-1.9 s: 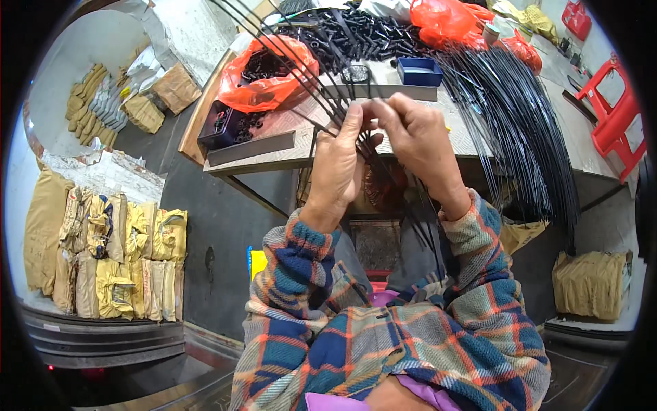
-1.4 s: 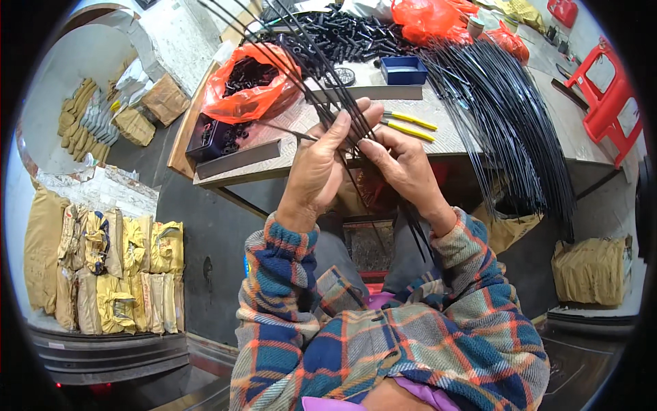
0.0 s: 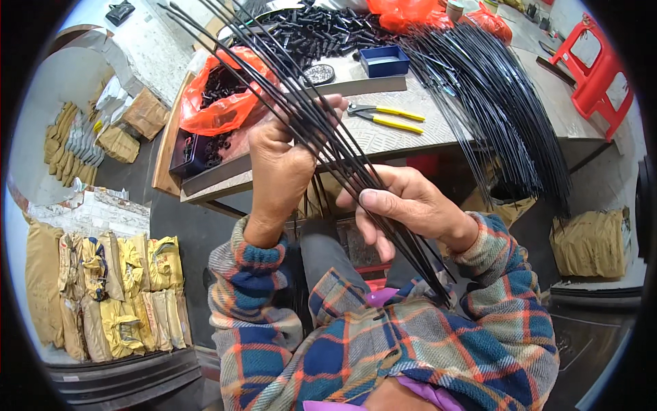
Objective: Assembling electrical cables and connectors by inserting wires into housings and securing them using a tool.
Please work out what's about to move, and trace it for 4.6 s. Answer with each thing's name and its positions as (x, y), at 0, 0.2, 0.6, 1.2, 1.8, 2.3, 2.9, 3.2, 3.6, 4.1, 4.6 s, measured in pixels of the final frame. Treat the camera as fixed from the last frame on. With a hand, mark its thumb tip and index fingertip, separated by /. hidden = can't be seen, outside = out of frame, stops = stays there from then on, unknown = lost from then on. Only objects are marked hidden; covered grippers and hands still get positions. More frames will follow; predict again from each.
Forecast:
bundle of black umbrella ribs: (334, 154) (335, 148) (337, 129) (337, 144) (335, 162) (344, 158) stops
left hand: (328, 126)/(333, 102) (327, 125)/(333, 91) (328, 95)/(333, 80) (327, 78)/(341, 63) (348, 175)/(350, 134) (347, 170)/(351, 139) (332, 159)/(349, 131) unknown
right hand: (367, 196)/(343, 200) (362, 186)/(337, 191) (358, 157)/(336, 167) (344, 181)/(337, 180) (345, 192)/(339, 183) (369, 92)/(371, 94) (389, 62)/(387, 59) (391, 62)/(389, 59) (350, 80)/(345, 78) (358, 80)/(350, 78) (359, 80)/(349, 78)

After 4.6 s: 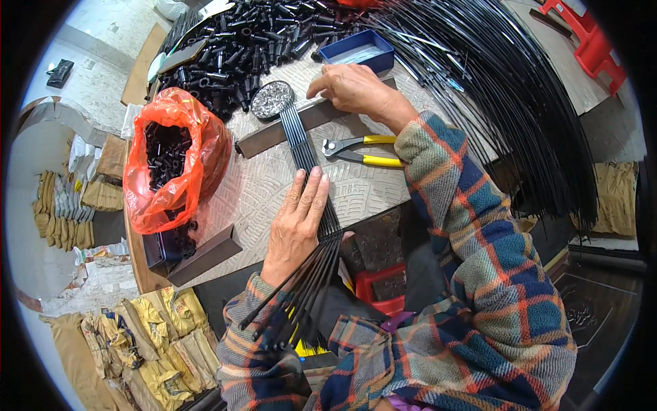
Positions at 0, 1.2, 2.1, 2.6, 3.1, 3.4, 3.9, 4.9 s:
thin silver wire: (305, 104) (302, 104) (298, 103) (301, 100) (297, 103) (290, 103) (292, 107) (296, 114)
left hand: (348, 231)/(324, 180) (346, 228)/(320, 175) (341, 225)/(321, 175) (325, 216)/(324, 172) (332, 228)/(322, 172) (326, 222)/(327, 174) (336, 223)/(322, 173) (354, 247)/(323, 187)
right hand: (326, 93)/(312, 93) (320, 94)/(306, 96) (313, 92)/(304, 93) (312, 87)/(306, 91) (309, 93)/(305, 94) (306, 96)/(295, 89) (335, 52)/(331, 48) (309, 100)/(299, 103)

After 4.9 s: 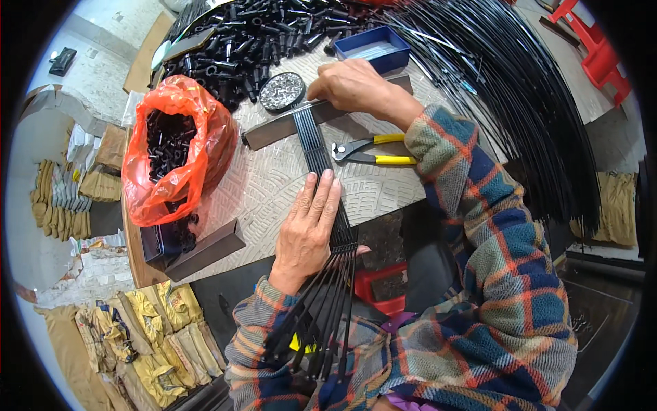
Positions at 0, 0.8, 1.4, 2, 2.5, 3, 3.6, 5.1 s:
bundle of black umbrella ribs: (341, 231) (342, 234) (342, 232) (343, 217) (348, 213) (312, 258) (327, 292) (324, 286)
thin silver wire: (308, 107) (307, 106) (302, 108) (295, 105) (293, 105) hidden hidden hidden
thin silver wire: hidden hidden hidden hidden (331, 79) (392, 235) (341, 263) (339, 285)
left hand: (363, 246)/(335, 183) (364, 245)/(335, 185) (363, 242)/(338, 184) (346, 219)/(335, 178) (336, 206)/(339, 174) (360, 284)/(331, 190) (334, 271)/(338, 229) (349, 278)/(351, 239)
right hand: (323, 93)/(312, 97) (319, 93)/(312, 96) (316, 90)/(310, 88) (372, 41)/(372, 39) (336, 67)/(342, 66) (422, 224)/(403, 226) (385, 251)/(354, 274) (382, 271)/(371, 280)

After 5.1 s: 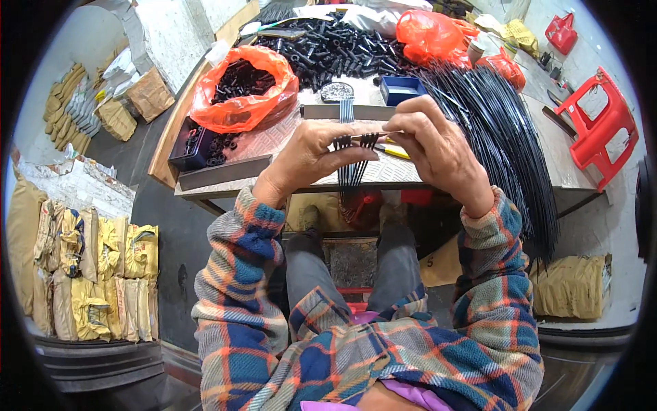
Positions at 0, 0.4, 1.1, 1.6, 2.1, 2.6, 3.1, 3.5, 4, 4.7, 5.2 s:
bundle of black umbrella ribs: (351, 164) (347, 167) (352, 170) (354, 187) (380, 235) (347, 247) (361, 271) (383, 281) (383, 302) (379, 307) (379, 308)
thin silver wire: hidden hidden hidden hidden hidden (301, 219) (314, 241) (326, 263) (361, 237) (371, 236) (376, 240)
thin silver wire: (375, 135) (365, 136) (361, 138) (351, 176) (345, 201) (341, 217) (359, 246) (367, 246) (379, 245) (361, 241) (363, 246)
left hand: (370, 158)/(378, 136) (367, 171)/(374, 135) (370, 172)/(373, 138) (351, 183)/(368, 167) (341, 211)/(325, 194) (352, 279)/(349, 271) (367, 261)/(369, 251) (353, 268)/(392, 262) (381, 248)/(390, 247) (375, 246)/(377, 236) (378, 250)/(380, 238)
right hand: (396, 135)/(394, 127) (388, 136)/(381, 118) (384, 137)/(375, 113) (408, 252)/(403, 242) (490, 334)/(501, 310) (356, 309)/(351, 302) (358, 306)/(354, 300) (384, 250)/(359, 246) (326, 229)/(336, 236) (396, 244)/(393, 234) (394, 245)/(396, 236)

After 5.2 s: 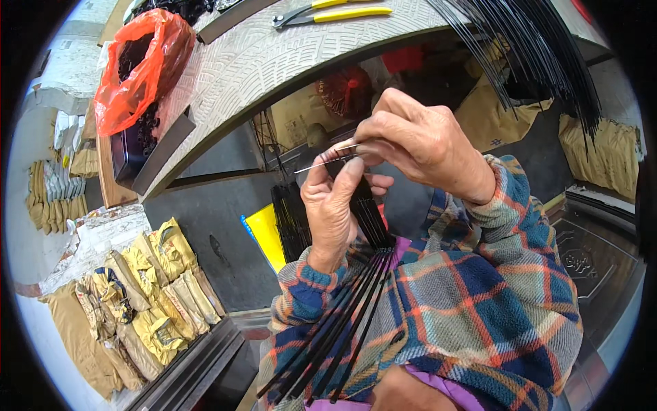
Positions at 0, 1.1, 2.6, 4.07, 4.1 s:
bundle of black umbrella ribs: (380, 245) (374, 251) (322, 179) (324, 224) (326, 224)
thin silver wire: (341, 149) (352, 156) (305, 132) (296, 137) (299, 134)
thin silver wire: (328, 162) (340, 169) (310, 135) (300, 142) (303, 139)
left hand: (351, 161)/(351, 141) (356, 167)/(366, 137) (316, 135)/(334, 131) (304, 142)/(320, 138) (306, 139)/(323, 136)
right hand: (373, 146)/(369, 132) (382, 156)/(382, 136) outside (157, 79)/(150, 82) (153, 74)/(146, 76)

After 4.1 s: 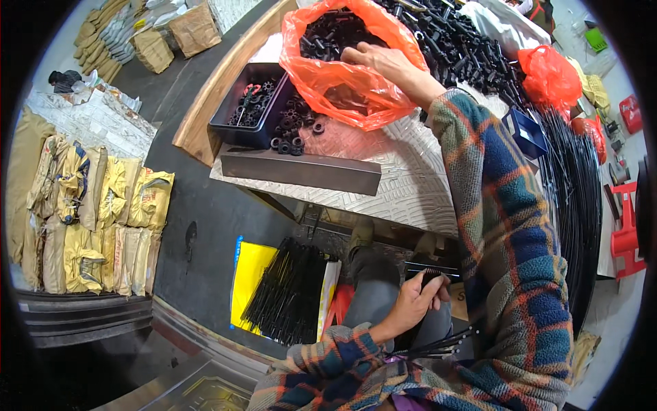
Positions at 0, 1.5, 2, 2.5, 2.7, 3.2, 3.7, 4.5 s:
bundle of black umbrella ribs: (406, 344) (430, 353) (438, 374) (452, 380) stops
thin silver wire: (431, 265) (445, 279) (464, 291) (480, 318) (485, 329) (484, 337) (486, 327) (476, 321)
thin silver wire: (431, 272) (446, 287) (467, 298) (482, 323) (484, 335) (484, 342) (485, 332) (473, 327)
black plastic notched cap: hidden (479, 140) (501, 274) (492, 304) (489, 313) (484, 321) (481, 330) (471, 316)
black plastic runner tube: hidden (489, 176) (527, 272) (518, 288) (513, 296) (505, 301) (504, 306) (497, 337)
handful of black plastic fittings: (349, 53) (461, 157) stops
left hand: (438, 277)/(445, 281) (452, 290)/(457, 294) (452, 297)/(456, 302) (471, 333)/(469, 320) (475, 343)/(473, 323) (476, 350)/(470, 324) (476, 342)/(468, 325) (469, 335)/(464, 316)
right hand: (352, 68)/(341, 59) (488, 149)/(493, 146) (507, 272)/(507, 262) (500, 295)/(493, 287) (496, 305)/(490, 299) (487, 312)/(487, 308) (481, 325)/(487, 315) (497, 322)/(487, 306)

